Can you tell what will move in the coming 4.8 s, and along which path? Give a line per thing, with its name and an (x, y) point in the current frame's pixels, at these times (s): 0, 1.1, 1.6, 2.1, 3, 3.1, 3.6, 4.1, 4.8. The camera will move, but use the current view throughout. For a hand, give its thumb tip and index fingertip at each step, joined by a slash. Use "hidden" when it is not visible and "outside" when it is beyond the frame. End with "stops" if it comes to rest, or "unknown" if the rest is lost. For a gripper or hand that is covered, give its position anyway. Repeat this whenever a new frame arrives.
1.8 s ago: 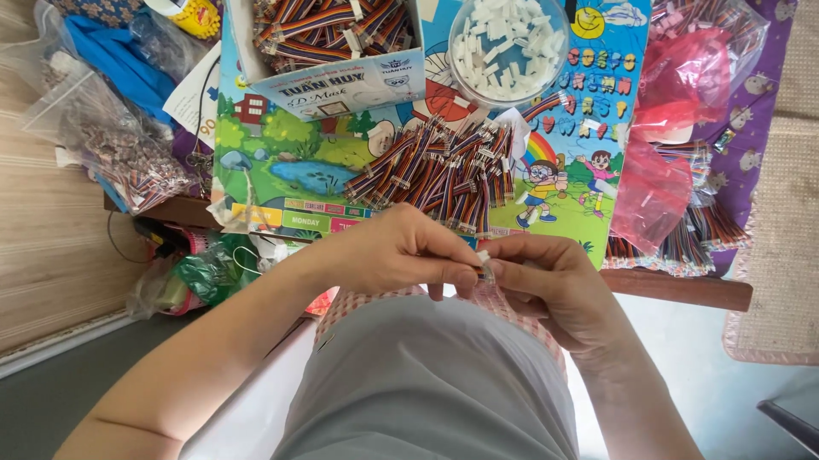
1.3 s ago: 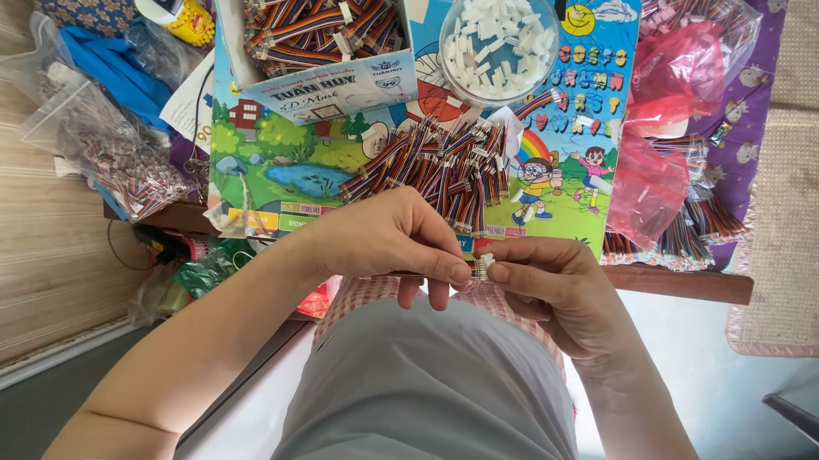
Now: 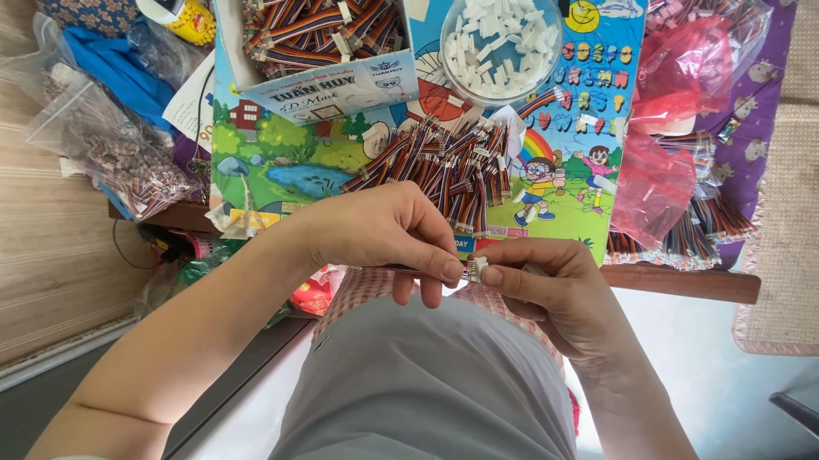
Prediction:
multicolored ribbon cable: (433, 268) (455, 250) (456, 247) (463, 228) (465, 231) (463, 229) outside outside outside
small white plastic connector: (480, 266) (482, 253) (483, 252) (495, 231) (485, 236) (480, 235) hidden hidden hidden
left hand: (458, 276)/(464, 282) (461, 261)/(468, 272) (464, 260)/(471, 271) (469, 239)/(472, 260) (461, 233)/(444, 254) (458, 231)/(441, 255) (355, 17)/outside (390, 176)/(379, 177) (450, 194)/(459, 199)
right hand: (487, 282)/(482, 261) (478, 265)/(484, 247) (480, 262)/(486, 244) (491, 241)/(497, 229) (480, 248)/(484, 234) (474, 248)/(480, 235) (518, 212)/(501, 208) (489, 211)/(473, 208) (442, 211)/(430, 214)

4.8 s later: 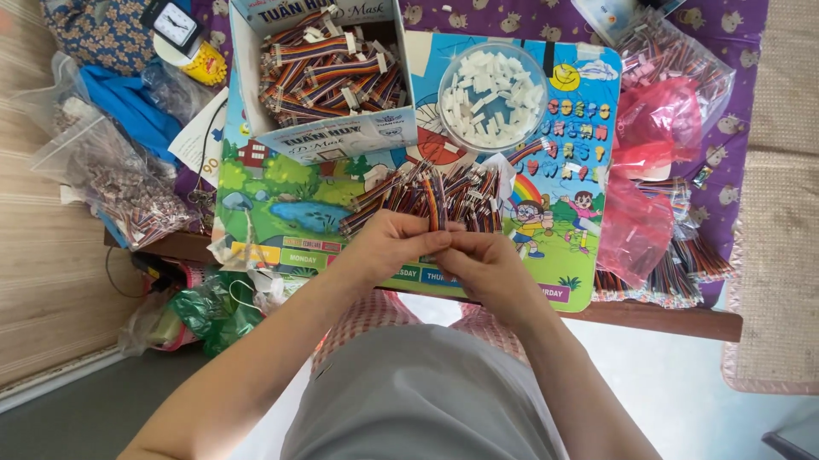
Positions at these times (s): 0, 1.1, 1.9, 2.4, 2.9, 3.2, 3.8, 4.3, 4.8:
multicolored ribbon cable: (435, 211) (438, 303) (451, 256) (447, 291) (451, 308) (419, 307) (407, 310) stops
small white plastic connector: hidden hidden hidden (466, 261) (459, 282) (468, 286) (469, 293) (468, 293) (462, 300)
left hand: (446, 236)/(454, 240) (474, 290)/(469, 309) (465, 261)/(472, 264) (460, 295)/(473, 298) (458, 317)/(466, 320) (446, 312)/(450, 317) (444, 313)/(446, 323) (441, 312)/(446, 320) (439, 318)/(441, 325)
right hand: (438, 251)/(426, 252) (473, 249)/(453, 249) (497, 230)/(473, 224) (468, 270)/(464, 245) (468, 299)/(459, 282) (481, 300)/(470, 284) (478, 307)/(471, 286) (476, 308)/(467, 283) (471, 315)/(464, 291)

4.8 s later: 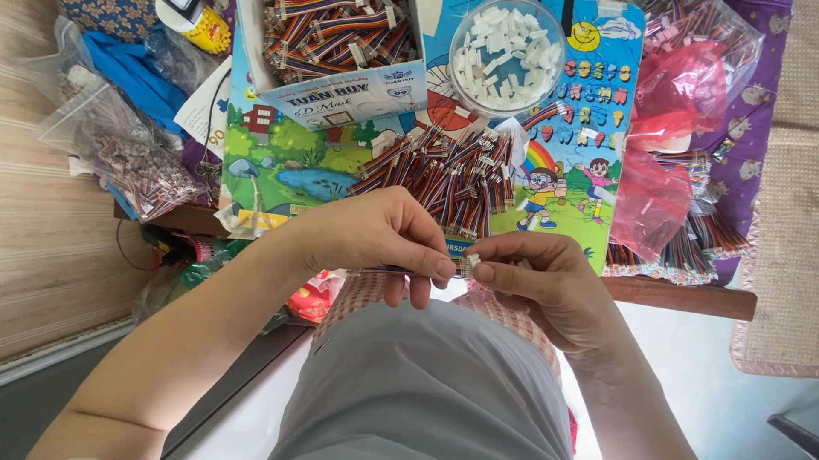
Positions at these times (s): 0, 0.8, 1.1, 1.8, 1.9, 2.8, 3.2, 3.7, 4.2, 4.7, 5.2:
multicolored ribbon cable: (412, 270) (448, 243) (452, 240) (448, 226) (438, 211) hidden hidden hidden hidden hidden hidden
multicolored ribbon cable: hidden hidden hidden hidden hidden hidden (427, 165) (448, 218) (445, 238) (464, 249) (458, 247)
small white plastic connector: (472, 263) (471, 248) (477, 239) (467, 226) (457, 211) hidden hidden hidden hidden hidden hidden
left hand: (449, 275)/(450, 284) (457, 261)/(461, 276) (451, 241)/(451, 268) (450, 229)/(437, 245) (444, 215)/(436, 232) (388, 170)/(379, 164) (436, 189)/(445, 178) (460, 189)/(477, 197) (482, 210)/(488, 217) (472, 256)/(478, 261) (462, 252)/(472, 254)
right hand: (481, 278)/(474, 255) (470, 256)/(471, 241) (479, 247)/(480, 237) (466, 237)/(462, 225) (464, 224)/(463, 212) (471, 218)/(458, 217) (433, 205)/(424, 203) (498, 215)/(480, 209) (503, 180)/(486, 187) (500, 213)/(483, 196) (488, 227)/(470, 198)

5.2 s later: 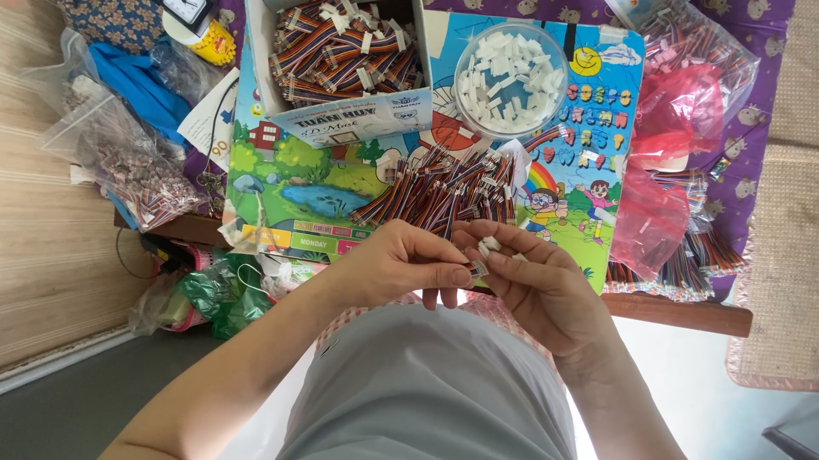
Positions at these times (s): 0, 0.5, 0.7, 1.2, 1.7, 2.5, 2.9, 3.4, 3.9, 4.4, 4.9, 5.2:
multicolored ribbon cable: (461, 268) (464, 275) (461, 277) (440, 285) (435, 293) (446, 269) (449, 266) (361, 157) (278, 56) stops
multicolored ribbon cable: hidden hidden hidden hidden hidden hidden hidden hidden (392, 195) (427, 212) (454, 288) (450, 259)
small white plastic connector: (488, 245) (471, 263) (473, 268) (488, 277) (481, 280) (475, 270) (468, 269) hidden hidden hidden hidden hidden
left hand: (466, 277)/(476, 279) (470, 285)/(478, 291) (468, 287)/(475, 293) (465, 290)/(467, 298) (463, 296)/(471, 300) (456, 281)/(456, 302) (449, 264)/(441, 285) (325, 41)/(310, 5) (396, 189)/(392, 189) (442, 222)/(451, 217) (484, 273)/(497, 274) (469, 249)/(475, 255)
right hand: (492, 251)/(474, 222) (481, 282)/(477, 253) (480, 282)/(474, 262) (499, 288)/(489, 267) (490, 292)/(484, 271) (468, 280)/(473, 262) (464, 278)/(467, 262) (505, 235)/(487, 240) (476, 240)/(462, 238) (428, 251)/(422, 257) (475, 242)/(460, 235) (505, 220)/(478, 217)

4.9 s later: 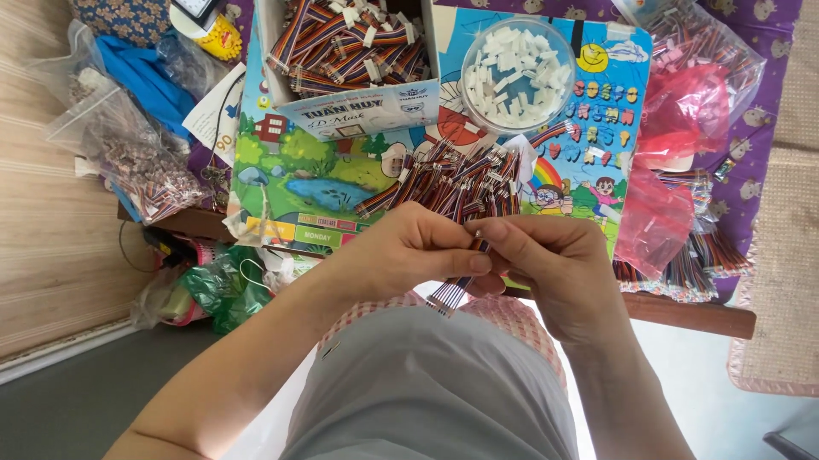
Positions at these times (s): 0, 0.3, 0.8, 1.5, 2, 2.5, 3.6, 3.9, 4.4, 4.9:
multicolored ribbon cable: (461, 275) (457, 247) (469, 277) (466, 283) (462, 309) (438, 302) (444, 289) (458, 274) (454, 264) (454, 254)
small white plastic connector: hidden hidden (493, 273) (484, 271) (483, 291) (495, 292) (486, 287) (483, 276) (476, 272) (468, 260)
left hand: (491, 261)/(504, 263) (476, 237)/(481, 243) (480, 290)/(492, 288) (473, 290)/(488, 289) (479, 320)/(497, 316) (471, 312)/(476, 318) (462, 297)/(475, 299) (465, 285)/(476, 290) (460, 272)/(457, 294) (451, 253)/(440, 274)
right hand: (482, 228)/(468, 222) (512, 209)/(485, 206) (493, 253)/(478, 237) (491, 286)/(472, 249) (491, 309)/(476, 276) (510, 305)/(500, 281) (490, 295)/(488, 276) (484, 285)/(484, 266) (474, 280)/(476, 263) (463, 271)/(466, 254)

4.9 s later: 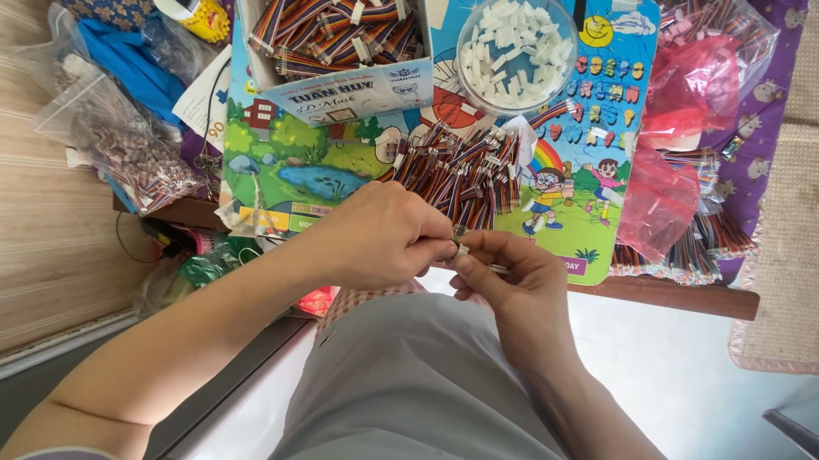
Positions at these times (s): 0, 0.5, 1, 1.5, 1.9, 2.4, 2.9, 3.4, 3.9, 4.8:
multicolored ribbon cable: hidden hidden (391, 198) (443, 195) (432, 218) (439, 225) (470, 230) (447, 238) (455, 272) (434, 279)
small white plastic connector: hidden hidden hidden hidden hidden hidden hidden (485, 242) (478, 269) (486, 261)
left hand: (445, 244)/(433, 265) (377, 140)/(375, 138) (380, 191)/(379, 192) (429, 202)/(434, 195) (454, 208)/(459, 216) (441, 187)/(460, 191) (483, 251)/(483, 256) (454, 246)/(469, 250) (462, 282)/(470, 285) (463, 284)/(463, 287)
right hand: (457, 262)/(461, 245) (521, 217)/(511, 208) (411, 229)/(402, 231) (425, 233)/(414, 237) (439, 258)/(441, 271) (451, 270)/(451, 276) (493, 212)/(485, 208) (488, 257)/(489, 196) (478, 285)/(473, 262) (497, 275)/(481, 251)

